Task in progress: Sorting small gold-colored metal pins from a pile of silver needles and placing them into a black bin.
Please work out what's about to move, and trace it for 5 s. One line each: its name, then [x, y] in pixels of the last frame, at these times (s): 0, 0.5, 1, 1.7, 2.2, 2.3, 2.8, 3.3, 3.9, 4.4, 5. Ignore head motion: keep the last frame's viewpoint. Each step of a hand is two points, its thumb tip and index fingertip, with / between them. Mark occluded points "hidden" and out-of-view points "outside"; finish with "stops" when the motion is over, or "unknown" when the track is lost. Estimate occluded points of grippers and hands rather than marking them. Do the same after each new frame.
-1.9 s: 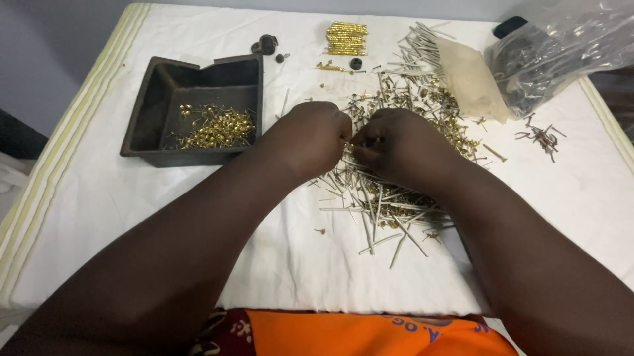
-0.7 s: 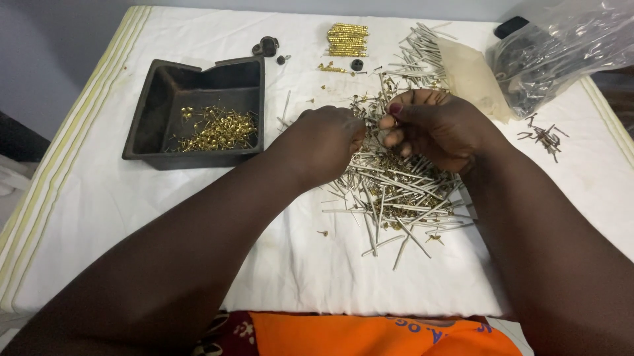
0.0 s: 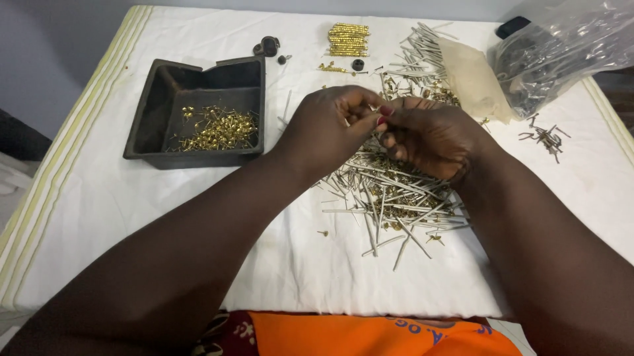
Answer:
left hand: [376, 117]/[381, 107] [354, 108]/[358, 116] [281, 46]/[252, 74] [348, 141]/[355, 156] [358, 119]/[361, 116] [366, 125]/[362, 124] [371, 128]/[372, 132] [354, 125]/[347, 134] [336, 145]/[337, 155] [331, 141]/[337, 152] [357, 113]/[351, 122]
right hand: [390, 115]/[383, 114] [452, 57]/[398, 83] [366, 147]/[367, 149] [399, 118]/[393, 116] [393, 105]/[383, 109] [389, 113]/[381, 113] [397, 119]/[393, 116] [364, 139]/[364, 131] [355, 159]/[355, 157] [352, 153]/[352, 147] [426, 94]/[416, 100]

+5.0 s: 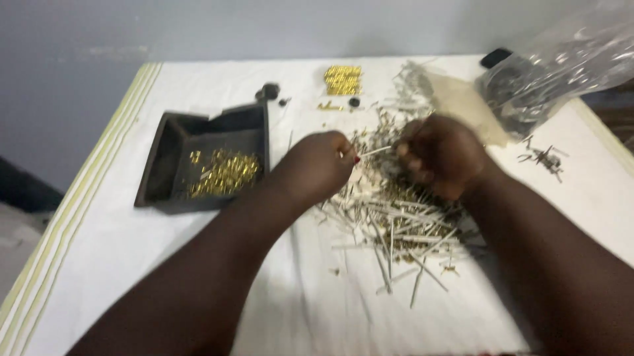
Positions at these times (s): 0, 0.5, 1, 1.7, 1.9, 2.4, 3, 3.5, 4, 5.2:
small bunch of gold pins: hidden hidden hidden hidden hidden hidden hidden [382, 136] [393, 148] hidden
left hand: [355, 153]/[350, 161] [361, 160]/[354, 172] [336, 159]/[333, 165] [340, 147]/[339, 141] [335, 176]/[336, 179] [351, 145]/[347, 148] [350, 178]/[341, 180] [340, 178]/[335, 189] [362, 181]/[374, 170] [277, 99]/[289, 101]
right hand: [419, 130]/[410, 137] [389, 144]/[387, 152] [351, 183]/[347, 177] [383, 140]/[376, 144] [387, 141]/[390, 145] [352, 167]/[352, 160] [355, 163]/[358, 162] [387, 132]/[381, 140] [451, 87]/[385, 116] [341, 187]/[342, 190]

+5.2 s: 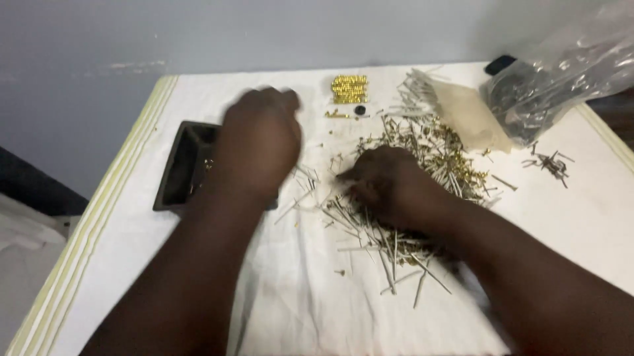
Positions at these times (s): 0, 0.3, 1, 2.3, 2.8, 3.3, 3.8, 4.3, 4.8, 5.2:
left hand: [287, 107]/[298, 109] [317, 148]/[329, 149] [310, 114]/[314, 107] [342, 134]/[343, 140] [346, 152]/[353, 150] [342, 154]/[346, 159] [364, 123]/[364, 117] [364, 156]/[357, 160] [365, 125]/[367, 127] [357, 150]/[352, 155]
right hand: [346, 190]/[348, 192] [342, 204]/[349, 197] [390, 141]/[385, 123] [390, 155]/[392, 149] [393, 167]/[394, 162] [376, 173]/[372, 167] [399, 139]/[391, 140] [388, 154]/[388, 149] [421, 120]/[424, 127] [370, 176]/[364, 172]

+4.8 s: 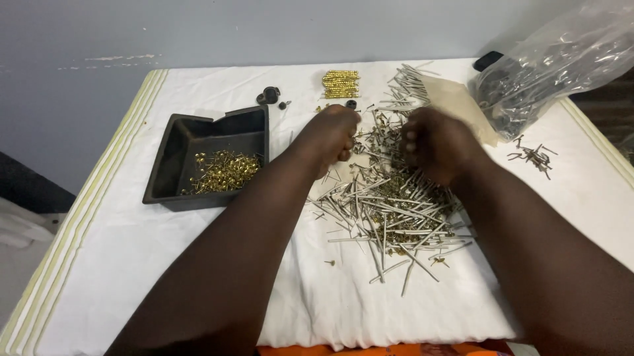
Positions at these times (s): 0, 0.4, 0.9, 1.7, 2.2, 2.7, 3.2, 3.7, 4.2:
small bunch of gold pins: hidden hidden hidden hidden hidden [402, 127] [379, 166] hidden hidden
left hand: [355, 120]/[357, 122] [347, 145]/[343, 150] [352, 157]/[350, 161] [382, 155]/[379, 158] [387, 139]/[388, 142] [388, 166]/[399, 160] [376, 167]/[401, 156] [254, 127]/[251, 132] [348, 189]/[359, 189]
right hand: [409, 115]/[412, 123] [360, 171]/[354, 167] [404, 122]/[397, 124] [394, 154]/[401, 151] [407, 122]/[407, 129] [456, 80]/[402, 112] [422, 95]/[400, 112] [394, 165]/[399, 161] [395, 199]/[401, 187]

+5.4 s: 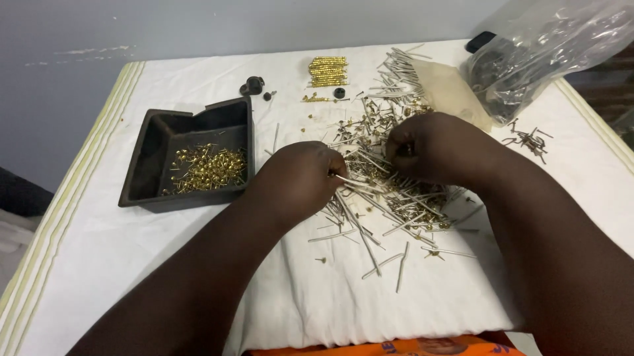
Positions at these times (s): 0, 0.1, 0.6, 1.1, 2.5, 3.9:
left hand: [336, 180]/[338, 178] [342, 179]/[341, 178] [354, 180]/[355, 182] [352, 169]/[354, 174] [356, 193]/[354, 194] [372, 183]/[378, 180]
right hand: [392, 167]/[395, 158] [383, 159]/[390, 153] [380, 183]/[390, 175] [381, 185]/[389, 172] [371, 193]/[379, 182] [394, 142]/[401, 143]

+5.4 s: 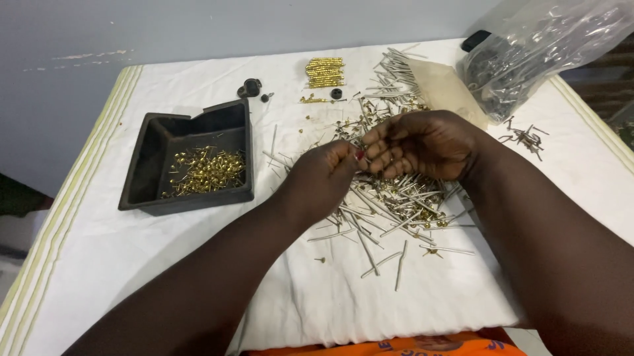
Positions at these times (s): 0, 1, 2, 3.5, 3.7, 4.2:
left hand: [350, 156]/[354, 167] [364, 180]/[374, 176] [219, 103]/[198, 131] [367, 180]/[365, 180] [363, 181]/[356, 179] [344, 153]/[351, 149]
right hand: [391, 135]/[368, 141] [377, 131]/[354, 111] [411, 193]/[405, 190] [384, 195]/[391, 185] [378, 192]/[389, 189] [397, 138]/[390, 135]

